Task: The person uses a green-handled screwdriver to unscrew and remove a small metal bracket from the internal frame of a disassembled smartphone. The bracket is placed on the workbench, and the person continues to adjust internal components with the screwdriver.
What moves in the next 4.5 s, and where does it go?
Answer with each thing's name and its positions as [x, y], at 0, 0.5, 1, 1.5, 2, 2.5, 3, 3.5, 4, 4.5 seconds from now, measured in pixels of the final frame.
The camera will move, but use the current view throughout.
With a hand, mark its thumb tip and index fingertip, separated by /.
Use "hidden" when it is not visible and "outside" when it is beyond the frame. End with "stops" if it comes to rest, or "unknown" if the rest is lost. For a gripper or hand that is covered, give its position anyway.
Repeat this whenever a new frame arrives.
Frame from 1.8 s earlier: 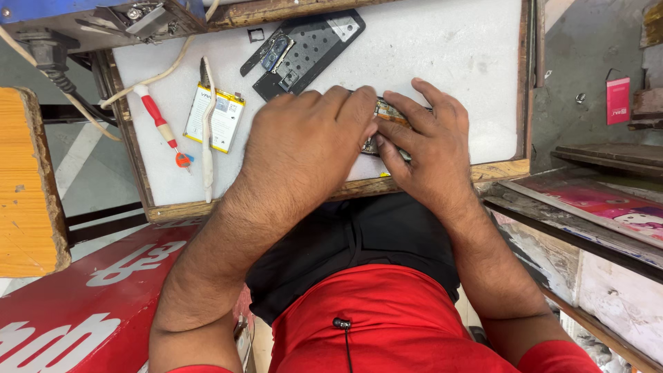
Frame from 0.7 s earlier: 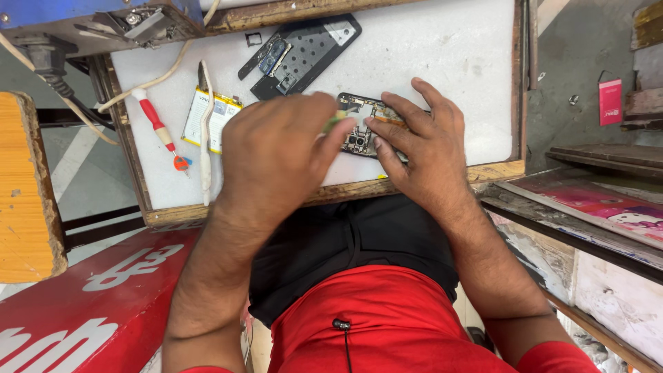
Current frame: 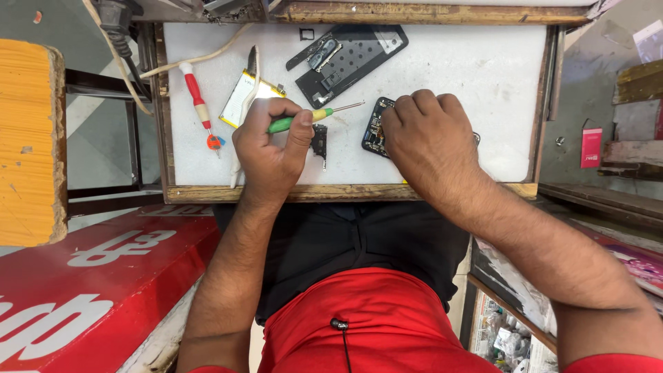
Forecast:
green-handled screwdriver: [313, 115] [313, 114] [379, 118] hidden hidden hidden hidden [396, 124] [318, 101] [310, 99]
left hand: [310, 112]/[298, 115] [321, 119]/[300, 112] [393, 127]/[385, 89] [407, 131]/[416, 106] [412, 129]/[416, 94] [405, 129]/[430, 104] [409, 130]/[424, 112] [399, 134]/[401, 104] [328, 96]/[299, 77] [321, 94]/[292, 75]
right hand: [404, 133]/[406, 130] [396, 128]/[401, 116] [402, 143]/[405, 132] [407, 141]/[408, 130] [407, 141]/[407, 130] [409, 143]/[410, 133] [406, 144]/[411, 133] [406, 142]/[406, 129] [405, 136]/[404, 129] [400, 135]/[403, 124]

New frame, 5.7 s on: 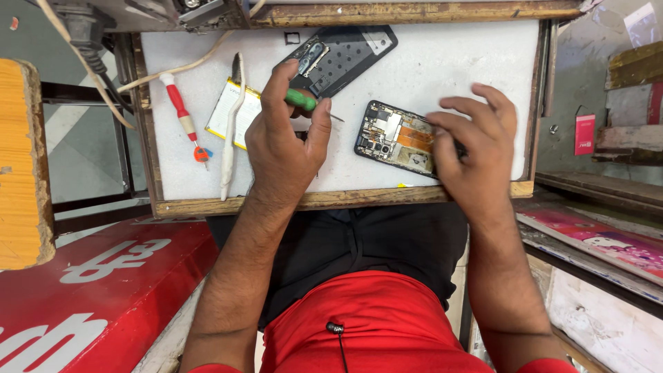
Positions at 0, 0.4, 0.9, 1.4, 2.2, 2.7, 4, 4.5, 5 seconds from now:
green-handled screwdriver: [309, 105] [311, 108] [300, 103] [325, 103] [336, 101] [339, 113] [389, 122] [389, 124] [390, 118]
left hand: [328, 101]/[291, 65] [325, 102]/[294, 70] [314, 126]/[334, 91] [342, 127]/[333, 124] [335, 126]/[334, 124] [364, 139]/[359, 129] [386, 141]/[397, 126] [386, 142]/[398, 128] [398, 134]/[386, 80]
right hand: [444, 131]/[432, 121] [460, 140]/[449, 130] [457, 142]/[449, 129] [456, 142]/[449, 129] [459, 143]/[449, 130] stops

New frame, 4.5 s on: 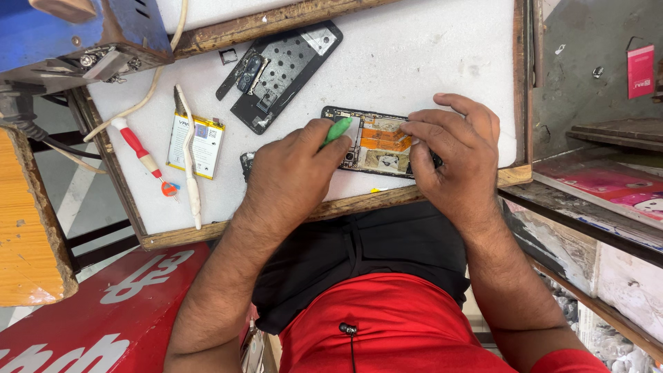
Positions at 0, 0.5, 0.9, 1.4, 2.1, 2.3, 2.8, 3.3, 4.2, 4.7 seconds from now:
green-handled screwdriver: [335, 133] [309, 138] [322, 141] [320, 144] [319, 143] [320, 142] [318, 142] [319, 146] [301, 141] [312, 185]
left hand: [335, 152]/[344, 135] [333, 148]/[280, 106] [347, 149]/[319, 115] [346, 150]/[317, 121] [345, 147]/[314, 119] [345, 147]/[317, 121] [340, 145]/[311, 118] [343, 149]/[313, 132] [328, 144]/[288, 125] [319, 199]/[309, 186]
right hand: [420, 138]/[407, 127] [424, 138]/[409, 128] [424, 139]/[409, 128] [425, 139]/[409, 128] [424, 138]/[409, 129] [424, 138]/[408, 129] [424, 140]/[409, 129] [425, 137]/[409, 128] [377, 155]/[362, 141] [364, 156]/[349, 141]

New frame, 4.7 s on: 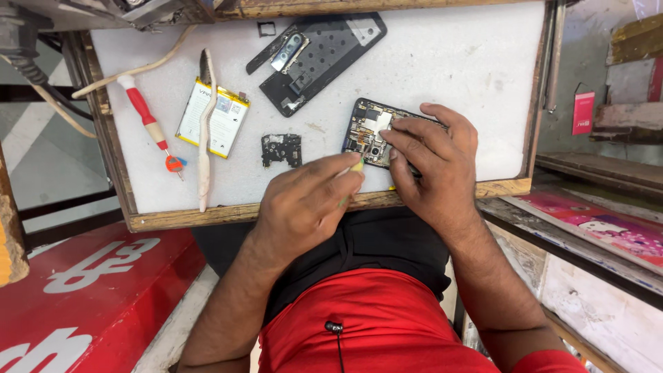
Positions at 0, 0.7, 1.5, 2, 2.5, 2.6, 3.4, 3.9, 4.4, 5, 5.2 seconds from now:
green-handled screwdriver: [354, 171] [328, 184] [344, 177] [347, 180] [351, 178] [352, 176] [337, 173] [336, 174] [334, 156] [313, 151] [306, 148]
left hand: [355, 186]/[356, 171] [336, 193]/[329, 174] [357, 178]/[346, 162] [357, 179]/[347, 168] [361, 183]/[355, 175] [361, 182]/[355, 170] [349, 175]/[338, 163] [348, 173]/[338, 163] [344, 162]/[333, 143] [321, 159]/[311, 143] [313, 155]/[301, 138]
right hand: [395, 151]/[386, 134] [394, 156]/[385, 134] [395, 151]/[387, 132] [394, 151]/[386, 132] [394, 150]/[386, 131] [394, 150]/[386, 131] [387, 145]/[379, 129] [384, 143]/[376, 133] [385, 142]/[382, 125] [425, 133]/[424, 113] [415, 127]/[411, 112]

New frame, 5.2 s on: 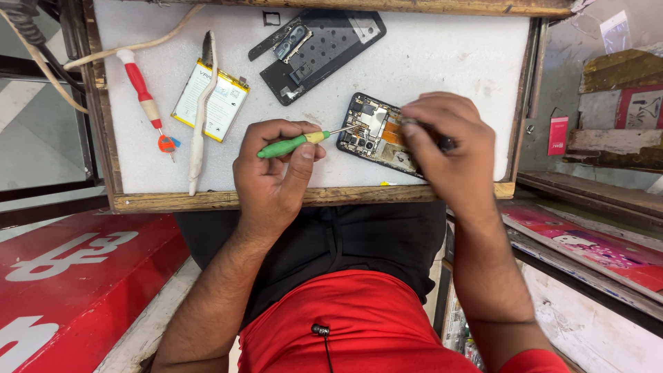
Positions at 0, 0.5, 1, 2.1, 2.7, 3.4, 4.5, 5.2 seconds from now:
green-handled screwdriver: [304, 140] [305, 141] [261, 145] [269, 148] [369, 101] [368, 104] [367, 110] [358, 108]
opened smartphone with exposed circuitry: [397, 137] [396, 140] [397, 139] [406, 132] [416, 135] [412, 132] [408, 134] [405, 133]
small black bracket: [280, 135] [280, 135] [280, 135] [296, 150] [387, 121] stops
left hand: [310, 147]/[298, 130] [312, 149]/[303, 134] [251, 154]/[236, 136] [295, 153]/[285, 127] [380, 113]/[376, 90] [380, 113]/[375, 94] [377, 118]/[381, 98] [364, 114]/[377, 91]
right hand: [409, 126]/[405, 111] [376, 110]/[381, 101] [377, 118]/[380, 106] [412, 149]/[432, 149] [388, 170]/[404, 159] [389, 164]/[404, 157] [387, 166]/[403, 161] [392, 160]/[405, 160]

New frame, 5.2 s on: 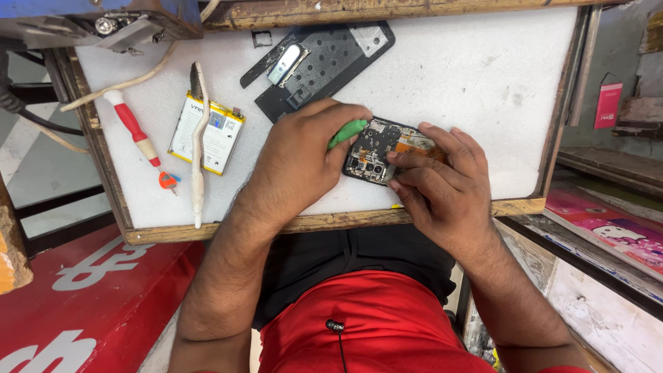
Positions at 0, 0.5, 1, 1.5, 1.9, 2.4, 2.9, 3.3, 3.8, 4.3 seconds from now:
green-handled screwdriver: [347, 132] [350, 136] [276, 120] [185, 149] [242, 198] [342, 232] [334, 222] [329, 215] [322, 206] [154, 204]
small black bracket: [378, 140] [375, 141] [348, 135] [268, 157] stops
left hand: [354, 137]/[366, 112] [362, 147]/[368, 113] [326, 126]/[327, 106] [205, 164]/[184, 122] [251, 203]/[194, 171] [361, 233]/[338, 223] [373, 230]/[356, 234] [367, 226]/[351, 230] [341, 205]/[312, 199] [185, 186]/[135, 197]
right hand: [390, 180]/[403, 180] [386, 183]/[402, 181] [435, 175]/[444, 168] [419, 183]/[428, 187] [375, 192]/[386, 188] [361, 204]/[378, 193] [361, 195]/[376, 187] [358, 196]/[373, 188] [390, 196]/[398, 186] [450, 160]/[451, 165]

